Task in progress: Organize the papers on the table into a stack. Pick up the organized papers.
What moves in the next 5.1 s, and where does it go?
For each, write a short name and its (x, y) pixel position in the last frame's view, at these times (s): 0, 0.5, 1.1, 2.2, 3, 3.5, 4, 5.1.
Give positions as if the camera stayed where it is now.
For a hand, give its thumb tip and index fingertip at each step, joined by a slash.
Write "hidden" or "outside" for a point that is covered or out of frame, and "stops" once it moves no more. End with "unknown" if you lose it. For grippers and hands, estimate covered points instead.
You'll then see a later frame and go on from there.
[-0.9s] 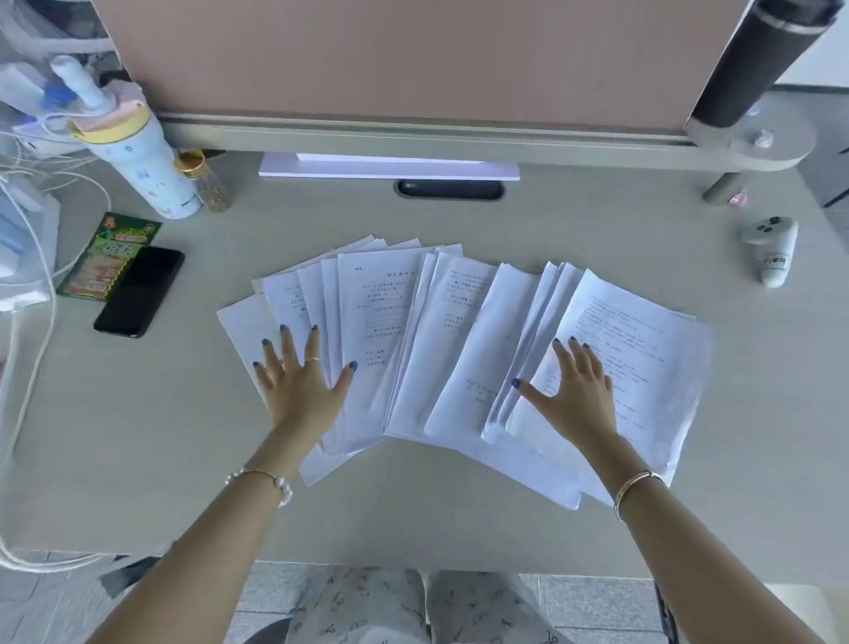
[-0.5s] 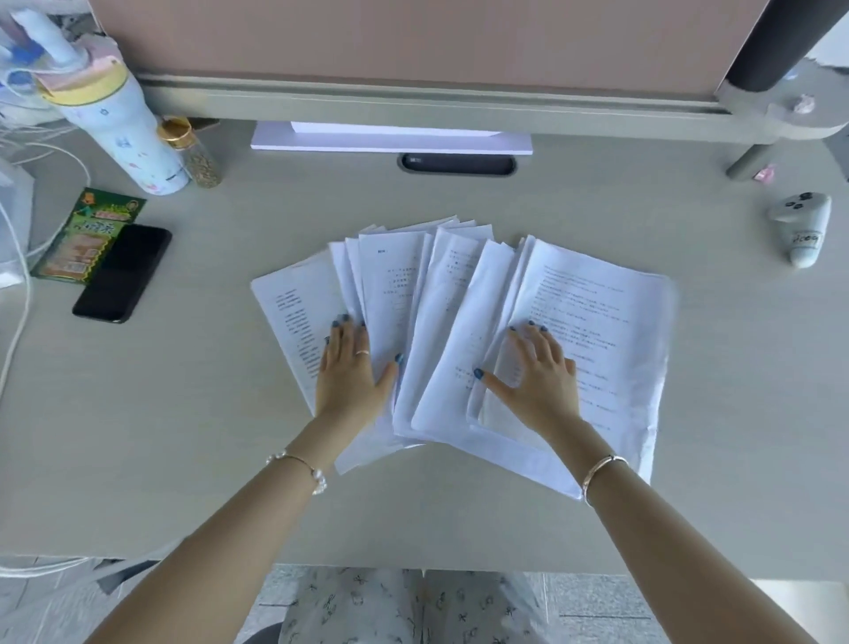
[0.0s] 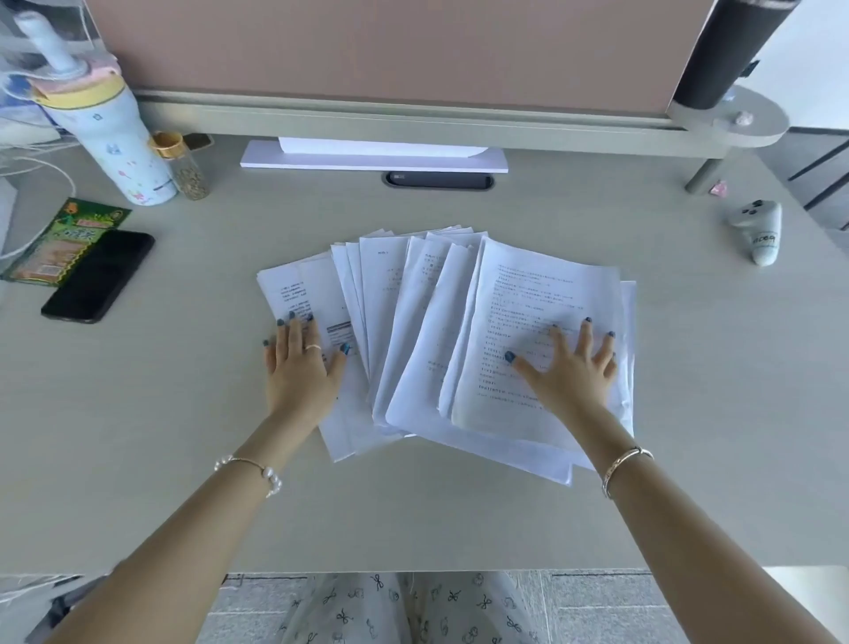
stack of printed white papers: (458, 345) (475, 348) (454, 339) (482, 188) (457, 243) (476, 244) (508, 256) outside
left hand: (337, 348)/(305, 317) (360, 324)/(353, 330) (409, 340)/(390, 329) (403, 259)/(359, 188) (399, 314)/(374, 276) (414, 335)/(401, 314) (435, 356)/(427, 337) outside
right hand: (513, 352)/(558, 320) (507, 345)/(552, 311) (490, 351)/(524, 326) (539, 282)/(566, 234) (495, 316)/(519, 308) (507, 328)/(526, 320) (520, 354)/(522, 360) outside

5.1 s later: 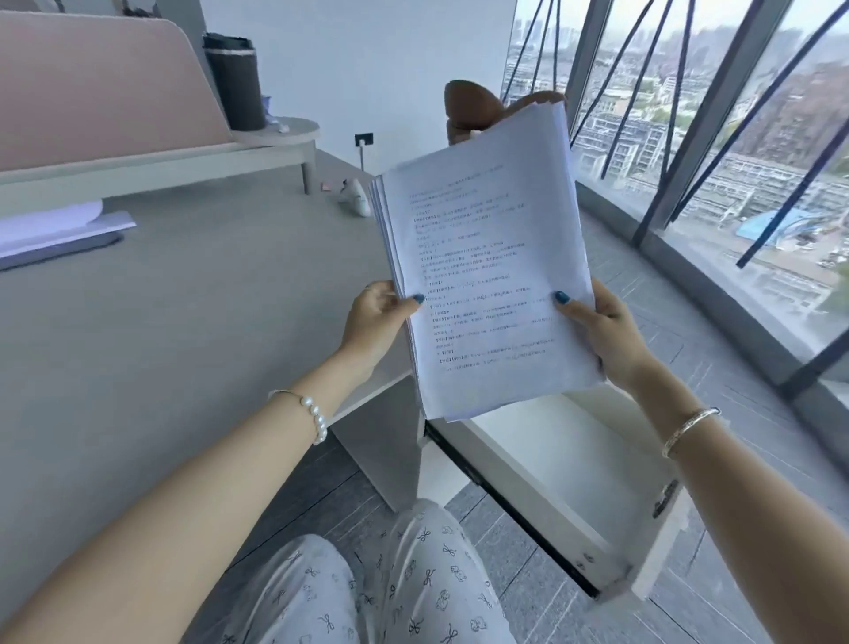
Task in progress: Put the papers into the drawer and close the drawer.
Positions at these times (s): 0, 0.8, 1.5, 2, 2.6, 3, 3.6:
stack of printed white papers: (488, 266) (614, 419) (574, 425) (516, 377) (516, 377) (516, 377) hidden
light gray desk drawer: (564, 471) (564, 471) (564, 471) (562, 458) (515, 408) (507, 398) (487, 367)
left hand: (421, 296)/(411, 290) (468, 328)/(454, 300) (467, 328)/(455, 301) (465, 329)/(452, 305) (464, 322)/(454, 302) (464, 324)/(454, 303) (453, 317)/(446, 301)
right hand: (556, 300)/(548, 284) (651, 405)/(636, 397) (600, 429)/(609, 387) (646, 477)/(685, 433) (551, 398)/(580, 366) (508, 412)/(545, 376) (464, 377)/(502, 346)

